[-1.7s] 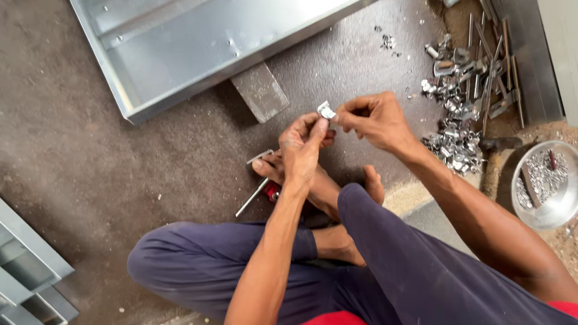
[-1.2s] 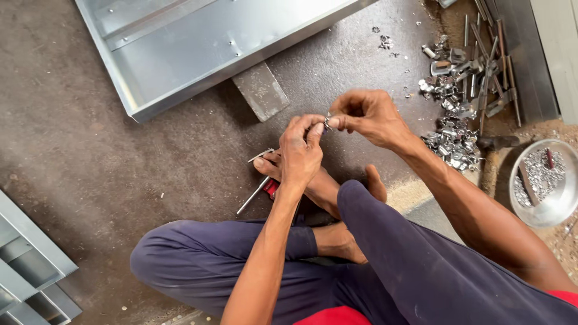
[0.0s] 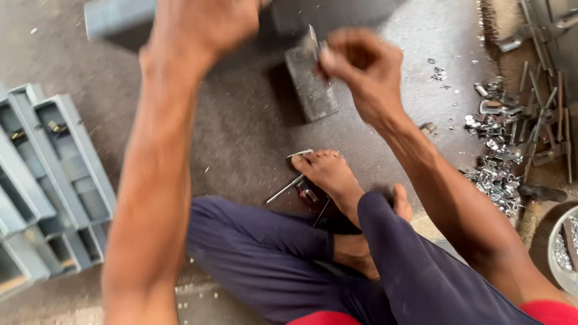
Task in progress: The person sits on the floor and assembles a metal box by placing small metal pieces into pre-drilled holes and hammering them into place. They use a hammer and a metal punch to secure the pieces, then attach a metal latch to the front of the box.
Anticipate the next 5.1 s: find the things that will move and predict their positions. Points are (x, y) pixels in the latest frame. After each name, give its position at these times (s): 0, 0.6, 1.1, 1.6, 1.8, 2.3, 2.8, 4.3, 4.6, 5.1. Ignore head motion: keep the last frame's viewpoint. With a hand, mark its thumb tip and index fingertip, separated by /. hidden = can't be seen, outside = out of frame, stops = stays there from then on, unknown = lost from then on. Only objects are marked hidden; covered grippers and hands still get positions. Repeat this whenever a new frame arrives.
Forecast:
shallow galvanized metal box panel: (275, 16) (299, 39) (318, 57) (327, 48) (315, 66) (328, 81) (330, 81) (328, 77) (330, 72) (342, 44)
small shiny metal bracket: (316, 47) outside hidden hidden hidden hidden hidden hidden hidden hidden
wooden-handled ball-peen hammer: (428, 130) (428, 130) (428, 130) (428, 130) (428, 130) (445, 171) (363, 143) (513, 202) (403, 174) (385, 154)
right hand: (327, 61)/(329, 47) outside (336, 83)/(338, 92) (348, 87)/(353, 82) (367, 120)/(383, 103) (454, 186)/(476, 174) (398, 175)/(394, 174) (446, 183)/(431, 179) (424, 195)/(431, 191) (307, 88)/(314, 80)

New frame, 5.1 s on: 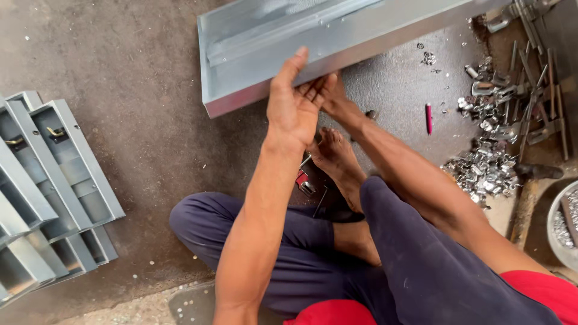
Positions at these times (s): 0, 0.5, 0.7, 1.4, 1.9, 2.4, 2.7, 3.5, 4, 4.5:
shallow galvanized metal box panel: (330, 32) (322, 41) (322, 43) (327, 40) (337, 52) (335, 49) (334, 45) (308, 58) (327, 59) (322, 76)
wooden-handled ball-peen hammer: (370, 117) (370, 117) (384, 131) (403, 150) (354, 120) (531, 148) (410, 140) (402, 160) (397, 174) (397, 174)
sliding latch bolt with hasp: (303, 179) (303, 179) (303, 179) (303, 179) (303, 179) (303, 179) (303, 179) (303, 179) (289, 195) (243, 158)
left hand: (299, 56)/(307, 60) (303, 97)/(303, 99) (294, 120)/(298, 127) (271, 100)/(254, 93) (270, 96)/(251, 91) (269, 96)/(254, 88) (266, 99)/(244, 95) (201, 41)/(213, 60) (303, 169)/(300, 164) (239, 144)/(238, 137)
right hand: (299, 80)/(305, 71) (321, 106)/(327, 82) (323, 112)/(324, 95) (428, 180)/(432, 178) (386, 152)/(386, 144) (311, 145)/(315, 126) (390, 164)/(399, 165) (360, 157)/(354, 159) (412, 120)/(403, 132) (458, 76)/(459, 66)

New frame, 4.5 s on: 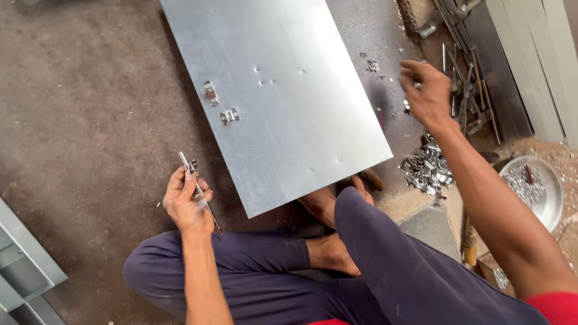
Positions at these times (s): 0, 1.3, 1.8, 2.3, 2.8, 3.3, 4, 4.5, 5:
shallow galvanized metal box panel: (271, 90) (271, 90) (271, 90) (271, 90) (271, 90) (271, 90) (271, 90) (261, 90) (316, 83)
sliding latch bolt with hasp: (199, 190) (264, 91) (271, 79) (226, 90) (238, 90) (238, 88) (243, 86) (235, 88) hidden
small shiny metal bracket: hidden (310, 79) (318, 67) (246, 84) (259, 83) (261, 84) (261, 83) (257, 78) hidden
left hand: (194, 172)/(191, 164) (304, 81)/(306, 78) (310, 69)/(311, 65) (250, 87)/(249, 83) (256, 86)/(251, 81) (256, 85)/(252, 81) (259, 84)/(259, 77) (219, 107)/(206, 91) (375, 94)/outside
right hand: (400, 79)/(399, 69) (330, 132)/(323, 125) (328, 131)/(328, 121) (318, 76)/(320, 72) (261, 70)/(259, 67) (265, 70)/(264, 66) (268, 80)/(277, 58) (264, 83)/(259, 74) (347, 41)/(338, 3)

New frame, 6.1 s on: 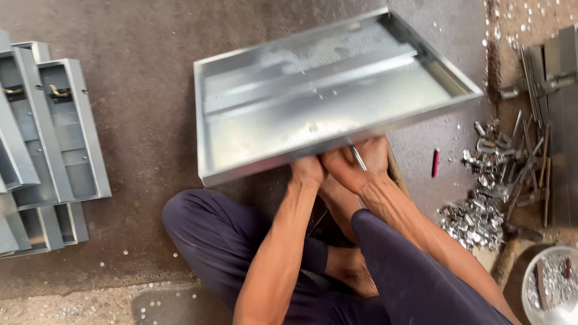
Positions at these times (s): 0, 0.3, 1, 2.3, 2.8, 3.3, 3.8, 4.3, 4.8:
shallow galvanized metal box panel: (325, 90) (307, 69) (304, 85) (300, 101) (296, 92) (324, 95) (344, 90) (337, 87) (339, 84)
wooden-handled ball-peen hammer: (396, 172) (396, 172) (396, 172) (377, 117) (402, 101) (429, 84) (437, 89) (415, 92) (435, 111)
left hand: (302, 122)/(316, 113) (276, 91)/(296, 76) (290, 121)/(305, 110) (291, 117)/(304, 110) (291, 115)/(305, 110) (308, 129)/(323, 124) (324, 124)/(336, 122) (339, 131)/(363, 98) (315, 149)/(352, 111)
right hand: (369, 123)/(347, 121) (323, 153)/(350, 107) (386, 171)/(404, 153) (394, 159)/(393, 178) (407, 167)/(401, 177) (417, 150)/(433, 141) (418, 150)/(438, 137) (420, 139)/(421, 140) (424, 157)/(410, 171)

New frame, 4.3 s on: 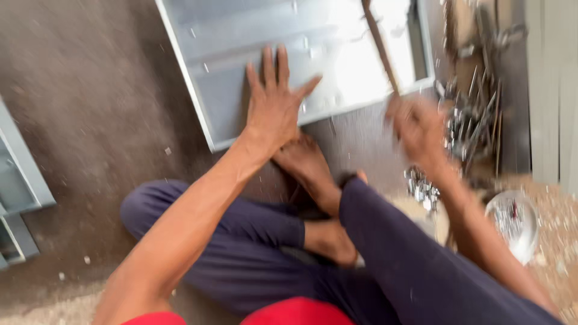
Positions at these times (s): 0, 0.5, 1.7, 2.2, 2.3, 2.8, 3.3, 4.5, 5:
rectangular steel anvil block: hidden hidden (288, 25) (288, 25) (288, 25) (288, 25) (310, 97) hidden hidden
wooden-handled ball-peen hammer: (381, 50) (405, 69) (335, 106) (368, 148) stops
mottled galvanized metal box panel: hidden hidden hidden hidden hidden outside outside (278, 45) (278, 45)
left hand: (304, 99)/(328, 61) (282, 121)/(317, 77) unknown
right hand: (388, 102)/(388, 103) (393, 121)/(380, 136) (355, 130)/(358, 115) (356, 150)/(353, 142) (368, 142)/(363, 134) outside (278, 139)/(294, 138) (439, 136)/(447, 120) outside

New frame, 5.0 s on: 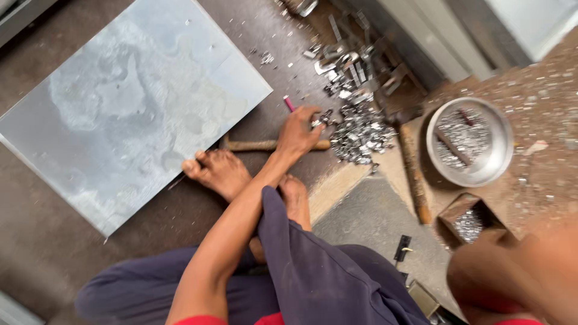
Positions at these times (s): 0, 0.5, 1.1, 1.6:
wooden-handled ball-peen hammer: (269, 145) (269, 145) (300, 172) (323, 147)
small flat metal latch tab: hidden (325, 74) (273, 110) (278, 119)
left hand: (323, 127)/(320, 109) (329, 87)/(332, 82) (271, 133)/(267, 123) (278, 125)/(274, 120)
right hand: (513, 273)/(540, 254) (479, 252)/(507, 213) (331, 190)/(328, 175) (336, 172)/(337, 171)

